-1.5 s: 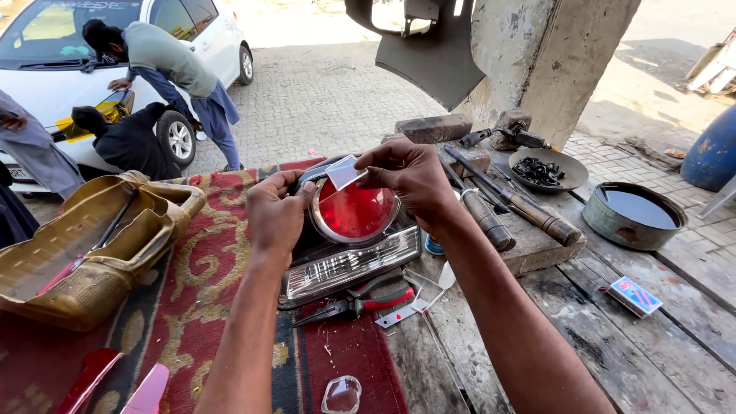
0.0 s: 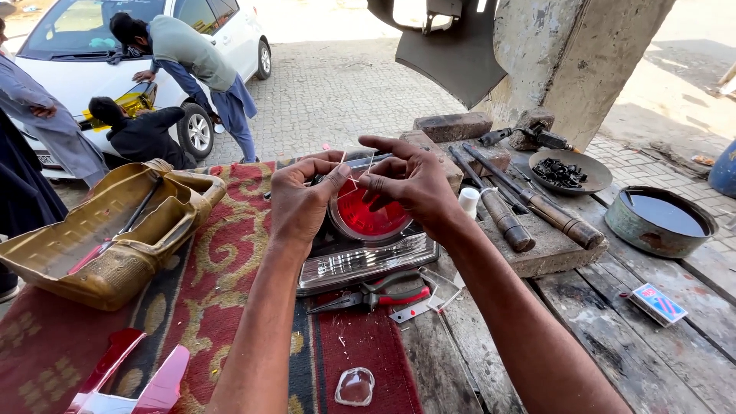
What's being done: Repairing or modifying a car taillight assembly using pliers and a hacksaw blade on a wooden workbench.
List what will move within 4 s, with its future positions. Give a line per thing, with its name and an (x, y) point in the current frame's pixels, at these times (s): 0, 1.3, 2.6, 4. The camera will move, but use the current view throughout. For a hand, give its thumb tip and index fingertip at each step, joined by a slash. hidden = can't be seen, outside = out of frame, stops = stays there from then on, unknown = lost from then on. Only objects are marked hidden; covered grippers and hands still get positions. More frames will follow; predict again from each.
small clear plastic patch: (354, 169) (340, 179) (338, 180) (339, 189)
left hand: (351, 166)/(349, 168) (334, 187)/(326, 168) (342, 191)/(327, 162) (337, 193)/(324, 173)
right hand: (357, 181)/(362, 145) (348, 195)/(341, 158) (347, 197)/(342, 161) (347, 200)/(342, 166)

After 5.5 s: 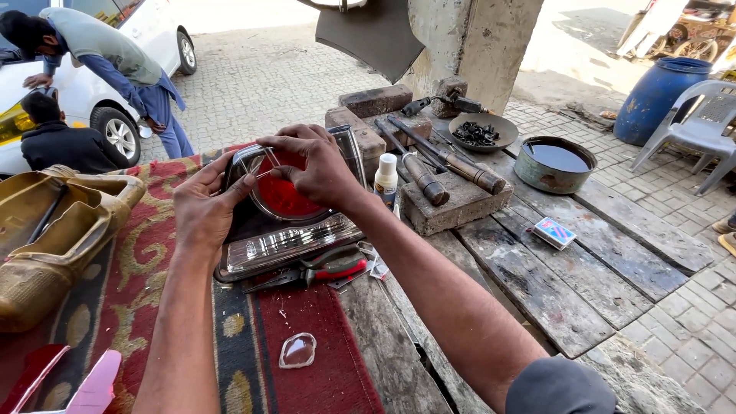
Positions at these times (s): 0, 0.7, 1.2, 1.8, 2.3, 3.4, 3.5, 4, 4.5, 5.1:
left hand: (259, 174)/(236, 151) (261, 175)/(238, 148) (260, 178)/(234, 149) (261, 175)/(237, 150) (275, 185)/(237, 142) (271, 178)/(241, 142) (269, 179)/(239, 142) (260, 177)/(236, 146) (258, 171)/(238, 143) (258, 170)/(239, 142)

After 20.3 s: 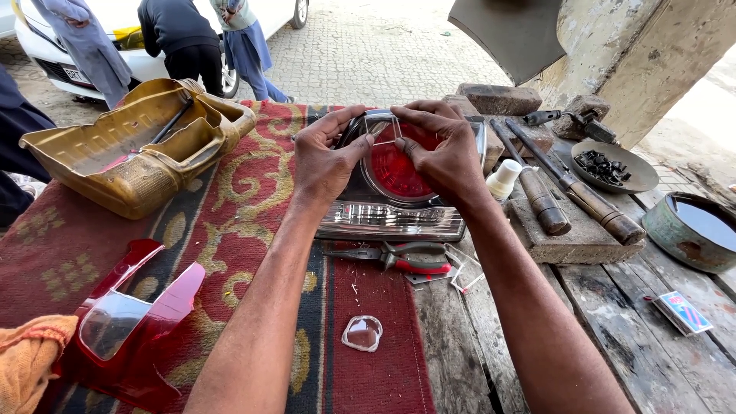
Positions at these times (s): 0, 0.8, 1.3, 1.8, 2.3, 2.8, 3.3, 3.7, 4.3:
left hand: (375, 136)/(364, 101) (360, 130)/(362, 100) (386, 132)/(365, 113) (387, 135)/(367, 123) stops
right hand: (397, 144)/(393, 108) (383, 142)/(392, 105) (382, 143)/(392, 106) (382, 144)/(391, 106) (383, 145)/(391, 110) (382, 145)/(391, 110) (384, 145)/(391, 110) (385, 145)/(393, 110) (382, 150)/(390, 111)

